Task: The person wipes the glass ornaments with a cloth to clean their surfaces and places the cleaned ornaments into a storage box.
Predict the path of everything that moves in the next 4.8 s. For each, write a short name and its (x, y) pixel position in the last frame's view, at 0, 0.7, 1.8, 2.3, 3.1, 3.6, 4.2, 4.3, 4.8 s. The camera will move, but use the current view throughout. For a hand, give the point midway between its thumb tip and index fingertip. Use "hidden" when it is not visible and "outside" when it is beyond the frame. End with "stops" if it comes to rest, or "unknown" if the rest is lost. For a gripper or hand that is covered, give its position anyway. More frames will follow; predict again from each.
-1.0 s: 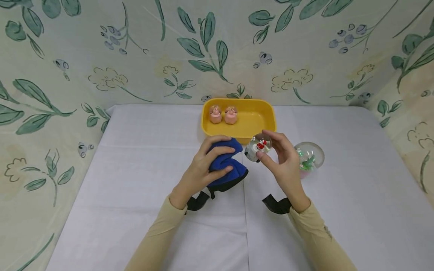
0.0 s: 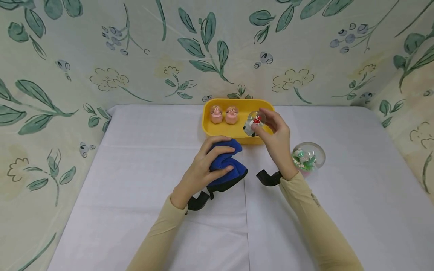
small snow globe with red figure and white base: (254, 123) (249, 119) (248, 115) stops
right hand: (260, 116) (256, 111) (252, 106) (252, 107) (252, 109) (251, 109) (253, 109) (254, 108) (261, 104)

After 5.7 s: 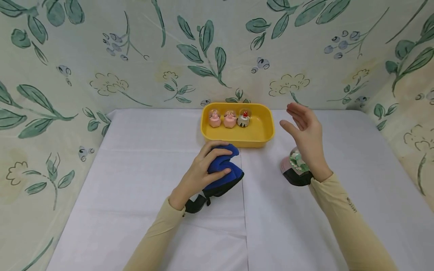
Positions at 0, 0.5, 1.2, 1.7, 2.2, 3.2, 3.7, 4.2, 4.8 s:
blue cleaning cloth: (223, 170) (222, 170) (223, 171) (222, 170) (221, 170) (217, 167) (218, 166) (214, 163) (215, 157)
large snow globe with pink base: (298, 162) (298, 162) (298, 162) (298, 162) (301, 161) (299, 159) (296, 149) (278, 153) (254, 159)
right hand: (290, 111) (310, 120) (325, 147) (315, 163) (307, 165) (306, 166) (301, 160) (288, 159) (269, 162)

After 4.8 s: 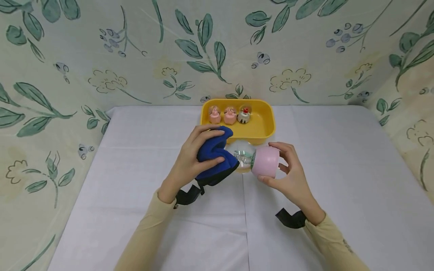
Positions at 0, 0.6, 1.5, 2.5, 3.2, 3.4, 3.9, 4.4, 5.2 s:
blue cleaning cloth: (215, 154) (223, 155) (230, 152) (234, 150) (237, 155) (235, 157) (236, 157) (231, 155) (234, 157)
large snow globe with pink base: (253, 158) (244, 157) (248, 154) (247, 154) (250, 158) (246, 158) stops
left hand: (227, 147) (250, 151) (249, 156) (247, 157) (250, 164) (248, 164) (251, 164) (245, 164) (247, 165)
right hand: (269, 159) (258, 158) (263, 154) (261, 157) (264, 155) (262, 157) (262, 160) (260, 162) (262, 157)

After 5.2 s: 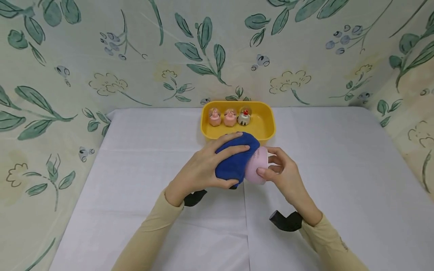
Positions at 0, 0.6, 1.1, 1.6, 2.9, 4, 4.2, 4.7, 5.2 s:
right hand: (263, 159) (261, 166) (260, 160) (259, 168) (257, 165) (258, 166) (257, 162) (257, 159) (256, 163)

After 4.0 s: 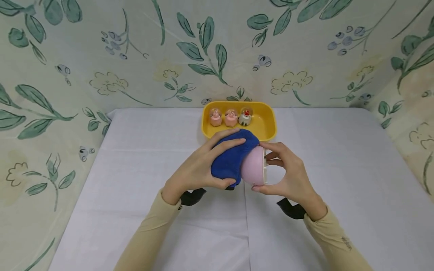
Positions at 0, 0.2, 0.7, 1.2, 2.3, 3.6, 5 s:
blue cleaning cloth: (231, 157) (231, 156) (231, 156) (230, 156) (230, 154) (232, 151) (233, 146)
left hand: (243, 164) (243, 163) (242, 162) (243, 161) (242, 159) (243, 157) (244, 152)
right hand: (260, 167) (259, 163) (259, 160) (258, 164) (257, 162) (260, 157) (256, 166)

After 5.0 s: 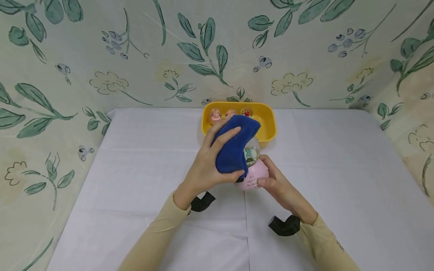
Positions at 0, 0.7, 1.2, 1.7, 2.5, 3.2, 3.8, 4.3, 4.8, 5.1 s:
blue cleaning cloth: (233, 147) (243, 158) (234, 156) (221, 152) (236, 156) (232, 152) stops
large snow globe with pink base: (250, 163) (247, 180) (251, 176) (259, 162) (257, 158) (252, 153) (253, 155) (248, 156) stops
left hand: (244, 153) (254, 166) (246, 162) (232, 153) (247, 157) (245, 153) (247, 156) stops
right hand: (256, 167) (257, 160) (257, 164) (270, 156) (271, 159) (263, 154) (264, 155) (261, 156) (260, 161) (261, 156)

